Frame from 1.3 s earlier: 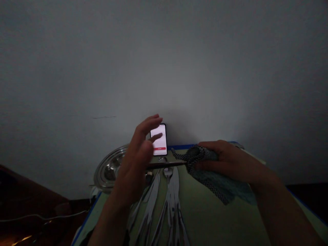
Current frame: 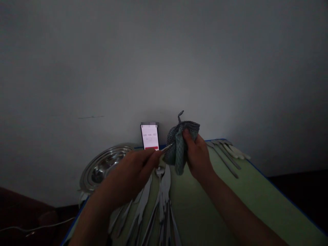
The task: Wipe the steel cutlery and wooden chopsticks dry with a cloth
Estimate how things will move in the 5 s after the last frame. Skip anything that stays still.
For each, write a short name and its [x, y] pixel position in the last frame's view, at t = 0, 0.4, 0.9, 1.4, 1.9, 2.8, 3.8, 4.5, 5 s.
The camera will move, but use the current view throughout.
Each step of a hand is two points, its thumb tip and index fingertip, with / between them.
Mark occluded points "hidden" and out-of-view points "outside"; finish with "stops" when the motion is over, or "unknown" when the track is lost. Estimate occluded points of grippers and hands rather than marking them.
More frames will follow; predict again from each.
green patterned cloth: [180, 143] [182, 147] [171, 158] [168, 160] [183, 165] [177, 174] [184, 168] [190, 167] [189, 162]
large steel serving spoon: [168, 148] [167, 146] [165, 153] [154, 156] [161, 160] hidden [168, 164] [168, 161] [165, 145]
left hand: [163, 154]/[157, 170] [150, 156]/[142, 172] [159, 158]/[159, 167] [149, 155]/[142, 165] [138, 151]/[135, 161] [165, 157]/[160, 168] [164, 160]/[160, 171] [147, 153]/[147, 163] [157, 146]/[157, 153]
right hand: [185, 129]/[180, 134] [187, 131]/[183, 137] [176, 140]/[171, 144] [165, 159]/[163, 162] [176, 163]/[177, 166] [164, 165]/[166, 170] [176, 164]/[177, 168] [180, 163]/[180, 167] [178, 154]/[179, 160]

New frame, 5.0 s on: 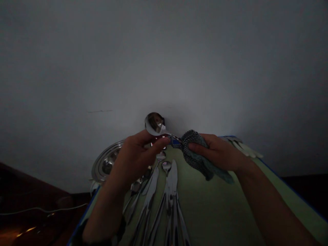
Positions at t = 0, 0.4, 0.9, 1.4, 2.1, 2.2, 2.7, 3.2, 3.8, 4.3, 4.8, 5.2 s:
green patterned cloth: [199, 156] [197, 153] [197, 131] [184, 149] [187, 150] [190, 151] [192, 147] [193, 161] [196, 163] [195, 154] [195, 136] [194, 160]
large steel serving spoon: [174, 138] [152, 130] [167, 143] [171, 149] [170, 148] [171, 148] [178, 143] [175, 157] [176, 152] [180, 144] [173, 149] [172, 153]
left hand: [167, 139]/[166, 146] [153, 126]/[157, 132] [166, 145]/[164, 156] [170, 151]/[167, 161] [166, 152]/[161, 164] [168, 152]/[163, 163] [176, 147]/[172, 160] [170, 161]/[164, 175] [171, 155]/[166, 168] [180, 147]/[181, 159] [168, 153]/[170, 164] [169, 156]/[164, 170]
right hand: [188, 146]/[188, 153] [187, 141]/[187, 149] [209, 115]/[194, 116] [179, 149]/[175, 141] [184, 145]/[181, 141] [183, 146]/[183, 141] [193, 125]/[190, 138] [187, 157]/[182, 153] [185, 148]/[184, 148] [185, 132]/[189, 141] [198, 122]/[195, 123] [185, 156]/[180, 150]

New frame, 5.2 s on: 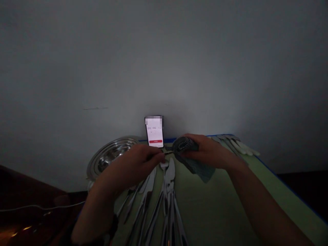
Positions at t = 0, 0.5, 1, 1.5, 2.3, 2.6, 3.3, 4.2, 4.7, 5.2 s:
green patterned cloth: [191, 159] [199, 159] [185, 157] [182, 175] [200, 166] [198, 162] [186, 141] [183, 179] [188, 146] [197, 176]
large steel serving spoon: [169, 152] [170, 151] [167, 158] [162, 161] [168, 158] [165, 155] [167, 152] [160, 162] [164, 144] [165, 162]
left hand: [165, 155]/[160, 169] [154, 153]/[149, 164] [155, 158]/[150, 170] [160, 158]/[153, 171] [155, 158]/[150, 171] [150, 156]/[145, 167] [158, 160]/[156, 175] [165, 165]/[155, 178] [151, 145]/[144, 159] [158, 157]/[146, 172]
right hand: [182, 155]/[177, 149] [188, 152]/[188, 153] [183, 164]/[172, 146] [172, 170]/[178, 174] [188, 161]/[181, 162] [187, 156]/[183, 157] [182, 130]/[182, 133] [171, 176]/[170, 179] [181, 132]/[181, 138] [185, 171]/[173, 164]

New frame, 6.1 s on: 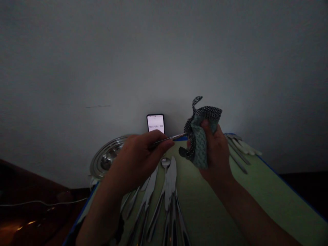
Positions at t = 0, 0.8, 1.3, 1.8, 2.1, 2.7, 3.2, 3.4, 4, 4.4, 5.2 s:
green patterned cloth: [200, 134] [203, 162] [202, 163] [203, 161] [204, 160] [199, 142] [184, 158] [186, 154] [184, 153] [186, 152] [190, 175]
large steel serving spoon: [177, 137] [172, 148] [172, 151] [172, 150] [172, 149] [179, 140] [174, 143] [172, 140] [174, 150] [178, 148] [162, 151]
left hand: [173, 144]/[167, 150] [161, 153]/[157, 159] [162, 156]/[161, 160] [157, 158]/[163, 156] [156, 158]/[160, 157] [177, 144]/[174, 150] [170, 147]/[164, 154] [167, 147]/[163, 151] [163, 165]/[158, 177] [174, 167]/[172, 178] [157, 151]/[153, 164]
right hand: [203, 120]/[197, 124] [187, 153]/[181, 148] [181, 156]/[180, 151] [192, 149]/[180, 142] [189, 150]/[186, 149] [206, 121]/[200, 132] [184, 129]/[180, 138] [184, 128]/[178, 133] [187, 127]/[178, 135] [187, 125]/[178, 136] [168, 164]/[169, 169]

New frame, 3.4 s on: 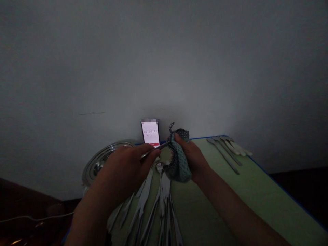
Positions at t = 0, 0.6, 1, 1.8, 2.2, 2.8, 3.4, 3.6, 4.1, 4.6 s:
green patterned cloth: [178, 159] [176, 158] [178, 157] [181, 180] [201, 171] [194, 149] [172, 173] [175, 172] [173, 171] [176, 162]
large steel serving spoon: [163, 146] [166, 155] [170, 153] [154, 157] [153, 158] [160, 166] [158, 169] [155, 162] [138, 144] [156, 146]
left hand: [159, 153]/[156, 157] [156, 171]/[151, 183] [166, 173]/[164, 184] [149, 157]/[146, 170] unknown
right hand: [175, 133]/[170, 139] [178, 132]/[170, 140] [178, 130]/[170, 142] [159, 169]/[161, 175] [182, 163]/[188, 168] [186, 138]/[187, 146] [170, 168]/[167, 177] [172, 179]/[171, 176] [166, 165]/[165, 171] [178, 148]/[171, 149]

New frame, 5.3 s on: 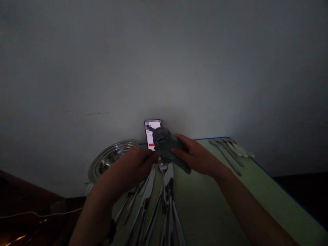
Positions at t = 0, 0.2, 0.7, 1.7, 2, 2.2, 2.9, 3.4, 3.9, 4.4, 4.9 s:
green patterned cloth: [169, 146] [175, 161] [180, 154] [191, 148] [191, 147] [195, 146] [204, 134] [194, 147] [182, 152] [195, 146] [189, 145]
large steel serving spoon: [158, 154] [160, 155] [164, 156] [170, 153] [171, 148] [172, 147] [175, 143] [173, 151] [171, 152] [172, 153] [168, 154]
left hand: [158, 157]/[157, 169] [161, 166]/[160, 172] [153, 159]/[149, 172] [163, 157]/[158, 167] [165, 147]/[161, 159] [164, 149]/[162, 158] [157, 144]/[156, 152] [163, 152]/[160, 158] [168, 157]/[169, 160] [154, 154]/[154, 158] [163, 159]/[159, 160]
right hand: [171, 151]/[166, 140] [168, 168]/[165, 160] [176, 148]/[177, 156] [189, 155]/[182, 151] [197, 151]/[182, 147] [193, 155]/[184, 150] [202, 145]/[191, 135] [186, 156]/[182, 148] [176, 162]/[177, 160] [188, 150]/[185, 148] [180, 133]/[185, 145]

